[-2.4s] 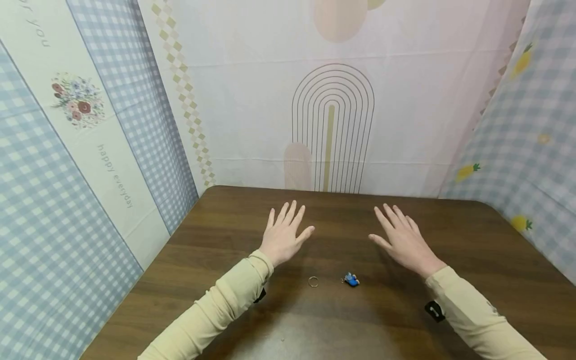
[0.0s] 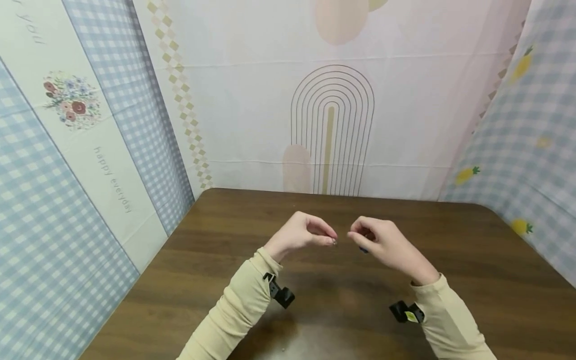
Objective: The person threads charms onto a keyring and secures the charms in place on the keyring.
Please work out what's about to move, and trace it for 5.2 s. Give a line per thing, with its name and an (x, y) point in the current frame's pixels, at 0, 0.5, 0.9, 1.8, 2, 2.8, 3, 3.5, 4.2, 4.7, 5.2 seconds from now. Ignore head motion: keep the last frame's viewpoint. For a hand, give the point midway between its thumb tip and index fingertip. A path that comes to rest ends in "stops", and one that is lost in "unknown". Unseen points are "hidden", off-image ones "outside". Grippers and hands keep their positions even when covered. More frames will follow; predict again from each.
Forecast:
metal keyring: (334, 240) (340, 225) (343, 223) (344, 227) (344, 227) (346, 223) (350, 221) (357, 214) (358, 210) (353, 219) (343, 218)
small blue charm: (364, 248) (360, 245) (357, 239) (355, 239) (354, 240) hidden hidden hidden hidden hidden (368, 234)
left hand: (337, 241) (340, 225) (343, 225) (343, 231) (344, 232) (347, 227) (351, 226) (359, 218) (361, 212) (355, 218) (343, 217)
right hand: (351, 238) (350, 233) (352, 226) (350, 231) (349, 231) (351, 229) (358, 224) (364, 215) (364, 217) (356, 225) (352, 230)

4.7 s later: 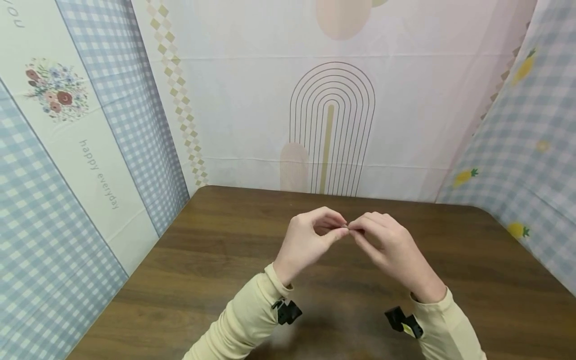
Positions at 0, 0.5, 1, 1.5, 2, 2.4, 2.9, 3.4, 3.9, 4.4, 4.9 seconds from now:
metal keyring: (347, 227) (335, 225) (332, 238) (335, 236) (340, 229) (339, 237) (338, 236) (337, 235) (333, 243) (334, 238) (336, 234)
left hand: (348, 226) (335, 224) (334, 232) (338, 231) (339, 221) (339, 221) (339, 229) (337, 233) (335, 233) (333, 227) (337, 230)
right hand: (350, 233) (345, 239) (341, 236) (345, 235) (349, 230) (349, 238) (347, 236) (346, 238) (344, 244) (345, 240) (347, 238)

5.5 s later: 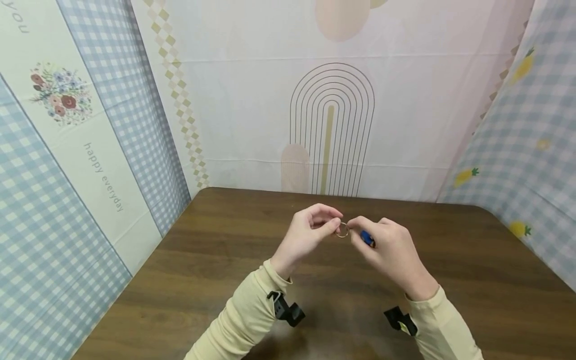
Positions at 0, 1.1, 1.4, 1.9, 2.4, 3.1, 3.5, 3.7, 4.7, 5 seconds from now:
metal keyring: (342, 230) (343, 228) (341, 231) (335, 236) (329, 240) (325, 240) (331, 240) (338, 233) (336, 238) (328, 243)
small blue charm: (367, 238) (367, 239) (365, 241) (358, 248) (353, 256) (351, 257) (357, 252) (363, 247) (362, 245) (357, 242)
left hand: (344, 220) (343, 219) (342, 220) (336, 230) (330, 236) (323, 232) (330, 231) (336, 229) (339, 233) (332, 239)
right hand: (354, 231) (353, 230) (351, 233) (343, 238) (339, 243) (338, 243) (344, 241) (349, 236) (346, 239) (343, 244)

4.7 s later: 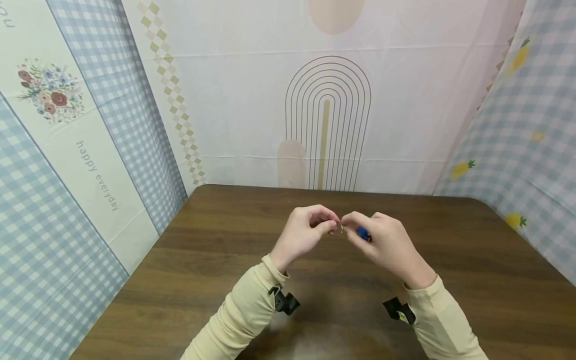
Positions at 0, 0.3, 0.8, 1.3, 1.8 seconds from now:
metal keyring: (337, 229) (329, 234) (317, 268) (316, 281) (319, 283)
small blue charm: (364, 234) (358, 232) (337, 271) (337, 279) (338, 281)
left hand: (340, 223) (333, 230) (317, 262) (317, 274) (310, 212)
right hand: (347, 228) (344, 234) (335, 269) (340, 271) (355, 228)

